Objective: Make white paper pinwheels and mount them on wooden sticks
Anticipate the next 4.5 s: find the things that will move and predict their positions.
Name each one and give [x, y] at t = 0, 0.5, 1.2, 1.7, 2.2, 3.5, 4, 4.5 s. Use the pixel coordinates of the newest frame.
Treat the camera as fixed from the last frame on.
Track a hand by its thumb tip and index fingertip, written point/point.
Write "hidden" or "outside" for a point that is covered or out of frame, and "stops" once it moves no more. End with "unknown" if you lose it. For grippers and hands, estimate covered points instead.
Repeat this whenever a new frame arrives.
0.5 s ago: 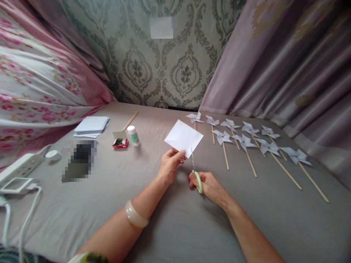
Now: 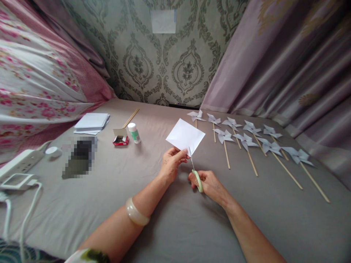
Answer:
green-handled scissors: [195, 172] [194, 171] [195, 171] [195, 170] [196, 170] [197, 169] [196, 169] [216, 159]
right hand: [187, 174]/[194, 188] [187, 174]/[194, 186] [187, 173]/[195, 185] [187, 173]/[196, 185] [187, 173]/[196, 184] [188, 172]/[196, 183] [188, 173]/[196, 184] [205, 157]/[204, 158]

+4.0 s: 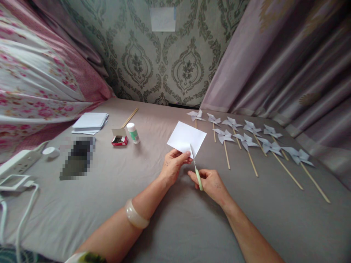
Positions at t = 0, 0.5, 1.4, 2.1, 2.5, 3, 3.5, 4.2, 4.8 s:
white paper square: [186, 139] [184, 141] [201, 153] [197, 148] [186, 139] stops
green-handled scissors: [196, 170] [217, 160] [224, 160] [221, 160] [201, 170] [196, 174] stops
left hand: [191, 153]/[189, 152] [183, 153]/[183, 153] [191, 152]/[189, 158] [197, 159]/[194, 158] [188, 151]/[185, 150] stops
right hand: [187, 173]/[196, 185] [205, 158]/[204, 159] [209, 159]/[212, 160] [209, 157]/[209, 161] [195, 167]/[194, 182] [187, 175]/[194, 189] [187, 175]/[194, 188] [187, 175]/[194, 187] [187, 174]/[197, 186]

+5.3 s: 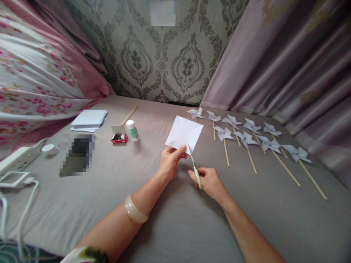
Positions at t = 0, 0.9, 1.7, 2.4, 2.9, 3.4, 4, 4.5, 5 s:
white paper square: [184, 135] [188, 137] [187, 138] [188, 137] [186, 143] [195, 162] [190, 159] stops
green-handled scissors: [195, 169] [197, 168] [197, 168] [196, 168] [227, 196] [266, 206] [247, 193] [230, 196] [258, 196]
left hand: [187, 147]/[185, 148] [191, 150]/[188, 150] [191, 150]/[189, 150] [191, 150]/[188, 150] [184, 153]/[183, 151] [192, 161]/[190, 156] [240, 200]/[233, 190] [238, 192]/[230, 196] [229, 203]/[224, 197]
right hand: [188, 172]/[196, 183] [188, 170]/[197, 181] [189, 169]/[197, 181] [187, 169]/[194, 181] [220, 204]/[235, 211] [260, 214]/[276, 223] [244, 200]/[249, 206] [234, 207]/[228, 195] [263, 206]/[260, 198]

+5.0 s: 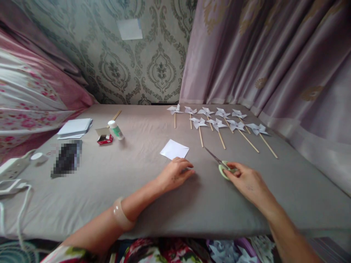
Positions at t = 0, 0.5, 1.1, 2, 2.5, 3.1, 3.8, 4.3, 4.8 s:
green-handled scissors: [222, 164] [242, 166] stops
green and white glue stick: [116, 130] [116, 130] [116, 130] [142, 129] [170, 132] [174, 127] [167, 137] stops
left hand: [195, 171]/[194, 170] [180, 171]/[175, 157] [125, 136]/[123, 135] [144, 132]/[141, 130] [169, 136]/[169, 135] [163, 151]/[167, 152] stops
right hand: [225, 170]/[225, 167] [242, 167]/[243, 166] [201, 159]/[201, 160] [176, 146]/[176, 146] [173, 137]/[173, 134] [172, 126]/[178, 126] [166, 140]/[166, 135] [165, 141]/[164, 136] [166, 142]/[163, 137]

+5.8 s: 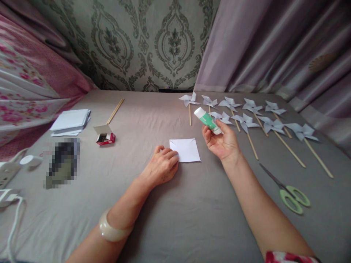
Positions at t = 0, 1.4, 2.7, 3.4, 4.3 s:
white paper square: [185, 150] [180, 149] [178, 147] [181, 148] [177, 147]
green and white glue stick: [208, 121] [193, 148] [188, 145] [194, 141] [185, 147]
left hand: [177, 162]/[178, 164] [183, 157]/[179, 157] [181, 158]/[184, 157] [181, 159]/[183, 159] [181, 160]/[181, 161]
right hand: [214, 119]/[210, 123] [185, 156]/[190, 154] [186, 153]/[190, 149] [191, 150]/[191, 146] [186, 155]/[187, 149]

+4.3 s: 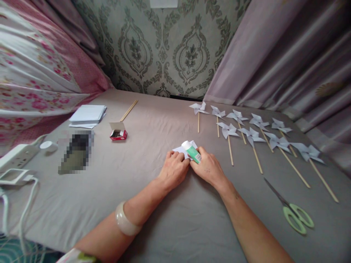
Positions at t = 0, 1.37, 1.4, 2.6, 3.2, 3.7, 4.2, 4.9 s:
white paper square: [184, 151] [187, 154] [187, 155] [190, 158] stops
green and white glue stick: [192, 152] [198, 152] [198, 152] [204, 148] [193, 148] [192, 146] [191, 148] [206, 140]
left hand: [187, 164]/[187, 165] [189, 164]/[188, 157] [189, 164]/[188, 157] [185, 166]/[186, 169] [184, 165]/[186, 169] [184, 165]/[186, 168] [183, 165]/[186, 168] [184, 163]/[186, 165]
right hand: [193, 160]/[194, 154] [192, 162]/[195, 159] [192, 162]/[195, 159] [202, 149]/[203, 140] [191, 151]/[187, 140] [187, 148]/[190, 141] [189, 150]/[185, 142] [204, 142]/[205, 136]

